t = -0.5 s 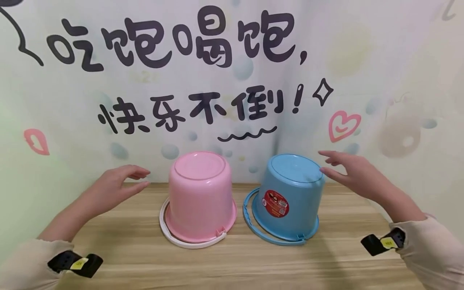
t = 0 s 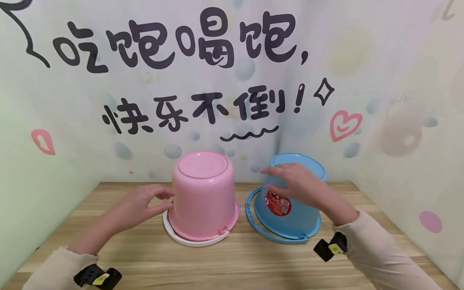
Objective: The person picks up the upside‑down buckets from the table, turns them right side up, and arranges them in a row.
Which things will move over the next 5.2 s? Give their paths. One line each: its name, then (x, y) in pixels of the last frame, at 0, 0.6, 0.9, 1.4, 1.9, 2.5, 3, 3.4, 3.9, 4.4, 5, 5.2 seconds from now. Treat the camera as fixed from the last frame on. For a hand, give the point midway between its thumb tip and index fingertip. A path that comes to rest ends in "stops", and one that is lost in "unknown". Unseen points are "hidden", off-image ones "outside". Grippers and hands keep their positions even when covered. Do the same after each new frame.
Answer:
pink bucket with white handle: (204, 197) (204, 197) (204, 197) (203, 196) (203, 196) (201, 193) (200, 183) (199, 165) (198, 160) (200, 168) (201, 177) (201, 180)
left hand: (174, 201) (183, 224) (187, 232) (186, 242) (187, 242) (185, 237) (182, 225) (182, 208) (182, 198) (180, 191) (177, 179) (176, 176)
right hand: (263, 182) (237, 207) (232, 217) (231, 226) (231, 225) (229, 222) (224, 199) (233, 193) (237, 178) (236, 169) (233, 154) (230, 151)

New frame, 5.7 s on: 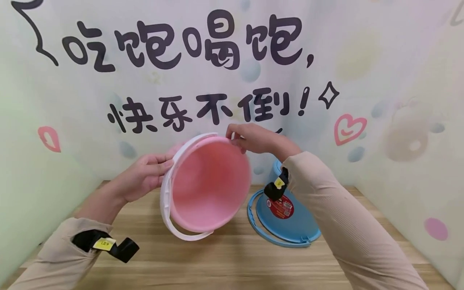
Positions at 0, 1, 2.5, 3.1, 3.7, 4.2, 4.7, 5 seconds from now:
pink bucket with white handle: (207, 181) (201, 176) (199, 182) (197, 192) stops
left hand: (181, 163) (155, 153) (152, 159) (149, 166) (150, 173) (151, 184) (154, 192) (156, 194)
right hand: (230, 144) (236, 149) (239, 159) (234, 165) stops

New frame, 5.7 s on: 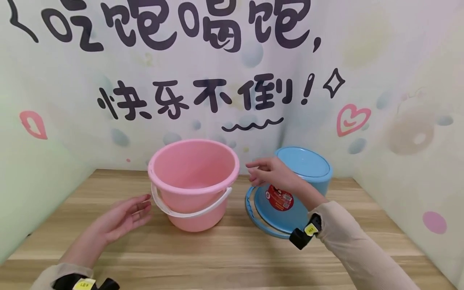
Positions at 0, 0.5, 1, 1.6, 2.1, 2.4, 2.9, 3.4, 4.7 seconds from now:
left hand: (148, 199) (170, 219) (215, 231) (264, 225) (270, 210) (274, 209) (270, 210) (273, 225) (272, 229)
right hand: (246, 169) (267, 192) (294, 208) (313, 220) (324, 220) (327, 214) (324, 203) (322, 204) (322, 209)

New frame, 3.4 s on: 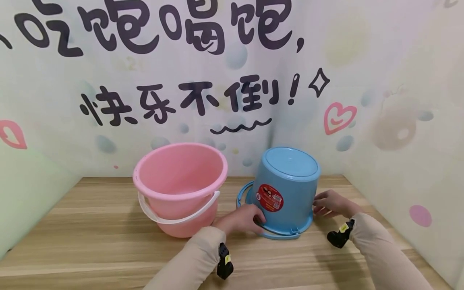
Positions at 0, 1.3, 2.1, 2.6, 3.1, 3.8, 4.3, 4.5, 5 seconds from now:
blue bucket with red label: (284, 192) (284, 189) (290, 181) (290, 176) (289, 175) (290, 182) (292, 187) (293, 189) (296, 191)
left hand: (263, 227) (263, 230) (271, 223) (280, 218) (284, 213) (282, 202) (277, 189) (275, 185) (270, 170)
right hand: (312, 202) (313, 208) (320, 199) (321, 197) (324, 195) (331, 192) (337, 179) (337, 174) (334, 163)

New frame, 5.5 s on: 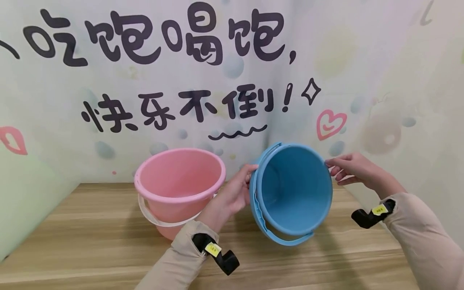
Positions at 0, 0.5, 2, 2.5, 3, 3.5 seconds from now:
blue bucket with red label: (292, 190) (291, 180) (287, 194) stops
left hand: (262, 169) (258, 163) (249, 169) (247, 172) (243, 179) unknown
right hand: (326, 168) (333, 179) (326, 178) (323, 176) (322, 178) unknown

